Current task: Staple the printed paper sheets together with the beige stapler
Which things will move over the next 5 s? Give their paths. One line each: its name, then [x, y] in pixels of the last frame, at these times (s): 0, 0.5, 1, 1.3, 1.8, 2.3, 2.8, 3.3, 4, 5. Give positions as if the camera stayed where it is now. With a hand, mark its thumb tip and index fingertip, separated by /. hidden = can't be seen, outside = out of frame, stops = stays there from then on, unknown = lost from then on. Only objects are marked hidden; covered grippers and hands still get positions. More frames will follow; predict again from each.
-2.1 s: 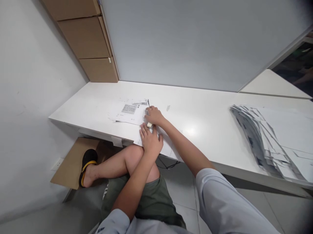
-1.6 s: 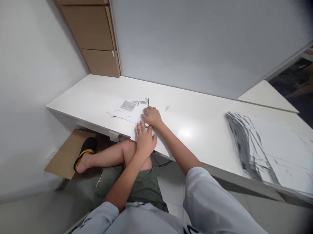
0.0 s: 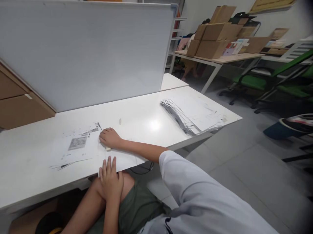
beige stapler: [108, 146] [114, 143] [114, 143] [114, 143] [114, 143] [114, 143] [114, 143] [114, 143] [112, 148] [113, 148]
white paper set with faint print: [119, 156] [124, 160] [144, 158] [260, 101] [211, 109] [204, 114] [204, 114] [204, 114] [204, 114] hidden
paper set with gray text block: [77, 146] [77, 146] [77, 146] [77, 146] [77, 146] [77, 146] [84, 149] [87, 150] [112, 170] [125, 166]
left hand: [119, 171]/[118, 157] [120, 178]/[119, 164] [131, 180]/[124, 171] [154, 189]/[162, 183] [151, 186]/[157, 179] [151, 185]/[156, 179] [95, 154]/[84, 148] [91, 155]/[85, 152] [120, 190]/[120, 174] [124, 188]/[125, 171]
right hand: [102, 140]/[103, 140] [104, 130]/[102, 133] [170, 150]/[157, 145] [244, 107]/[238, 92] [200, 115]/[200, 113] [184, 113]/[189, 105] [152, 141]/[151, 133] [131, 147]/[130, 137] [108, 142]/[109, 146] [108, 146]/[106, 144]

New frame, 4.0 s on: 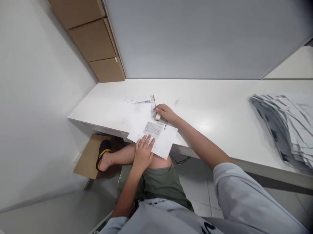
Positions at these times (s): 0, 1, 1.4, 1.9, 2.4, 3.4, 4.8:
paper set with gray text block: [153, 133] [162, 137] [162, 138] [162, 140] [163, 137] [167, 138] [167, 138]
left hand: [151, 150]/[156, 140] [155, 152]/[161, 141] [154, 152]/[161, 139] [158, 151]/[160, 137] [158, 148]/[160, 133] [150, 163]/[150, 151] [130, 144]/[130, 148]
right hand: [156, 109]/[154, 113] [154, 112]/[152, 110] [156, 109]/[153, 111] [156, 109]/[154, 112] [154, 114]/[152, 114] [156, 116]/[159, 119] [156, 119]/[161, 123]

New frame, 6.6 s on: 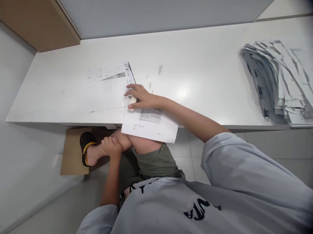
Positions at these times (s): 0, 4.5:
beige stapler: [132, 103] [126, 100]
right hand: [128, 110]/[124, 98] [154, 99]/[155, 83]

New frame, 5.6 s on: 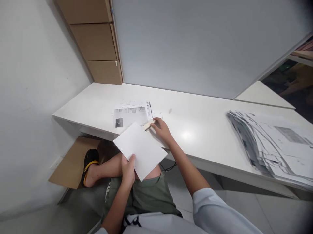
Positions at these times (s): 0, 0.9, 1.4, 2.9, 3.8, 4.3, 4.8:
blank white paper set: [140, 150] [144, 153] [145, 153] [148, 154] [150, 147] [150, 150] [147, 149]
paper set with dark picture: [130, 117] [130, 117] [130, 117] [165, 101] [165, 98] stops
small pile of printed sheets: [147, 110] [147, 110] [149, 109] [149, 101] stops
left hand: [134, 153]/[129, 147] [137, 155]/[129, 149] [139, 154]/[130, 146] [138, 156]/[133, 150] [142, 150]/[140, 146] [142, 153]/[141, 149] [140, 153]/[142, 152]
right hand: [152, 124]/[152, 119] [152, 122]/[151, 118] [153, 109]/[151, 106] [153, 103]/[152, 103] [142, 122]/[136, 117] [144, 121]/[136, 117] [145, 121]/[136, 119]

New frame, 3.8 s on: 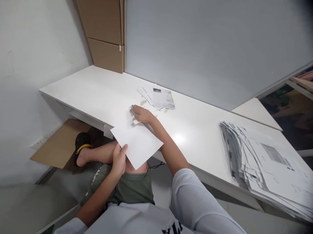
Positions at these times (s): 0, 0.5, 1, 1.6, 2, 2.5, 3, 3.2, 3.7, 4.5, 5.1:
blank white paper set: [137, 142] [137, 146] [135, 144] [134, 141] [130, 157] [134, 150] [260, 155] [292, 159] [277, 169] stops
paper set with dark picture: [163, 99] [163, 99] [163, 99] [163, 99] [163, 99] [163, 99] [163, 99] [163, 99] [163, 99] [168, 106] [154, 103]
left hand: [128, 144]/[128, 140] [128, 147]/[129, 143] [126, 147]/[129, 146] [127, 145]/[129, 144] [125, 168]/[128, 164] [127, 161]/[127, 157] [151, 184]/[156, 179] [149, 182]/[155, 180] [146, 185]/[152, 187] [141, 188]/[148, 189] [142, 187]/[148, 187]
right hand: [135, 116]/[130, 110] [137, 115]/[130, 110] [138, 115]/[129, 112] [137, 113]/[130, 111] [162, 109]/[155, 108] [169, 159]/[154, 156] [274, 164]/[260, 158] outside/[312, 172] [224, 127]/[225, 116] [157, 111]/[160, 107] [163, 111]/[160, 105]

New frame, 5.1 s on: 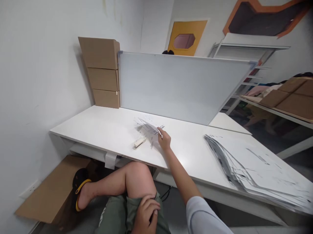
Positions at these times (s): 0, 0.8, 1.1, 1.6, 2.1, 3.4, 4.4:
paper set with dark picture: [151, 128] [133, 174] [138, 169] [148, 162] stops
left hand: [155, 212]/[161, 211] [140, 190]/[137, 182] [141, 185]/[138, 178] [146, 181]/[142, 176] [145, 190]/[144, 183] [144, 191]/[146, 190] [145, 193]/[149, 192]
right hand: [159, 134]/[156, 129] [144, 191]/[141, 177] [147, 188]/[147, 173] [152, 182]/[159, 168] [159, 183]/[156, 163] [131, 132]/[135, 127] [134, 135]/[135, 134]

